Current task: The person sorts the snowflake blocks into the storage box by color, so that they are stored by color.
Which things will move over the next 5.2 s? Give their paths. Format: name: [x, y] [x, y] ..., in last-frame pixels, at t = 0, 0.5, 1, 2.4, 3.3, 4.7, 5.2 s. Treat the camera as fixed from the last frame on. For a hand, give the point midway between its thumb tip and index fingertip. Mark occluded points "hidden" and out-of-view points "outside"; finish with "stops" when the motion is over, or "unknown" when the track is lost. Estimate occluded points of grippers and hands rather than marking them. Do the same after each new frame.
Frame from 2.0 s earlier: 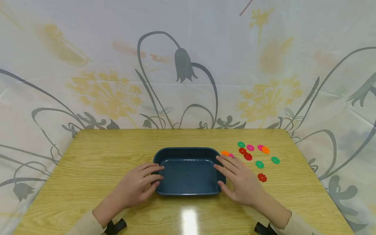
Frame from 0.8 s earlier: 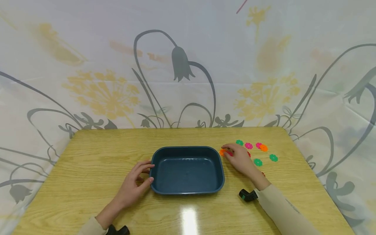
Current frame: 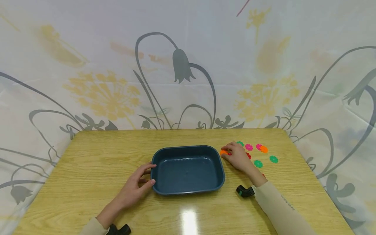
orange snowflake block: [223, 152] [224, 151] [224, 150] [197, 148] [179, 161] [174, 181] [171, 184]
right hand: [222, 152] [223, 151] [225, 146] [199, 145] [181, 157] [175, 176] [172, 179]

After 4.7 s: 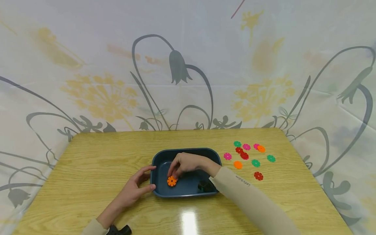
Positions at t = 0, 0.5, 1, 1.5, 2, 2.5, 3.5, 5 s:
orange snowflake block: [172, 181] [169, 184] [167, 177] [168, 172] [167, 173] [167, 173] [166, 169] [167, 168]
right hand: [173, 176] [171, 179] [169, 173] [168, 167] [168, 171] [168, 172] [168, 170] [183, 154]

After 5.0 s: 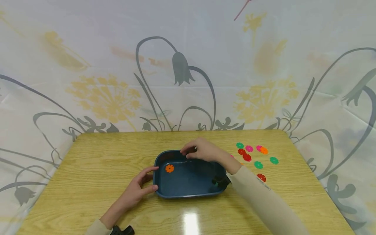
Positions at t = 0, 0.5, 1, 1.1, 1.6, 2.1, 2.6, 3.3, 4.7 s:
right hand: [185, 154] [209, 148] [234, 150] [237, 151] [242, 160] [240, 165] [239, 165] [239, 166] [244, 161]

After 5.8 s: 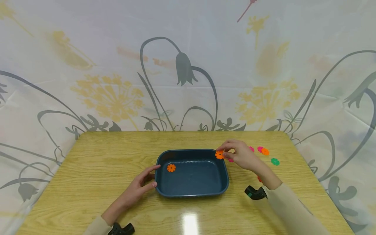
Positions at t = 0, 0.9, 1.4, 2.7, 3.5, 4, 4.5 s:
orange snowflake block: [220, 155] [200, 157] [192, 158] [178, 169] [175, 176] [173, 177] [172, 178]
right hand: [221, 153] [201, 154] [193, 156] [180, 166] [177, 172] [176, 173] [174, 173]

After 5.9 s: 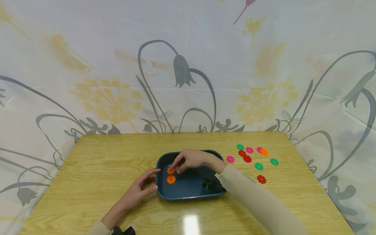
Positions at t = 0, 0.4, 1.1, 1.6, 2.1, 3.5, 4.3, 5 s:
orange snowflake block: [264, 153] [264, 153] [264, 153] [264, 153] [263, 152] [263, 155] [246, 162] [243, 165]
red snowflake block: [247, 159] [247, 159] [247, 159] [247, 159] [247, 159] [247, 159] [242, 161] [242, 167]
right hand: [176, 170] [184, 162] [211, 148] [243, 141] [263, 146] [262, 153] [245, 161] [243, 163]

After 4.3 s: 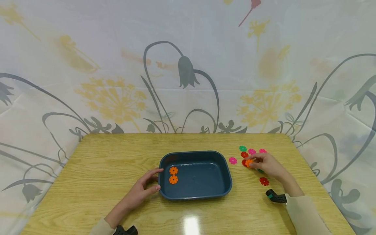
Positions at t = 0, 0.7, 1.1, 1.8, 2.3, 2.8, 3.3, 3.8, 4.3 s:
orange snowflake block: [249, 163] [246, 166] [242, 169] [235, 162] [222, 165] [212, 166] [201, 167] [192, 170] [185, 174]
right hand: [248, 162] [245, 165] [242, 168] [233, 162] [221, 165] [212, 164] [202, 164] [193, 168] [185, 171]

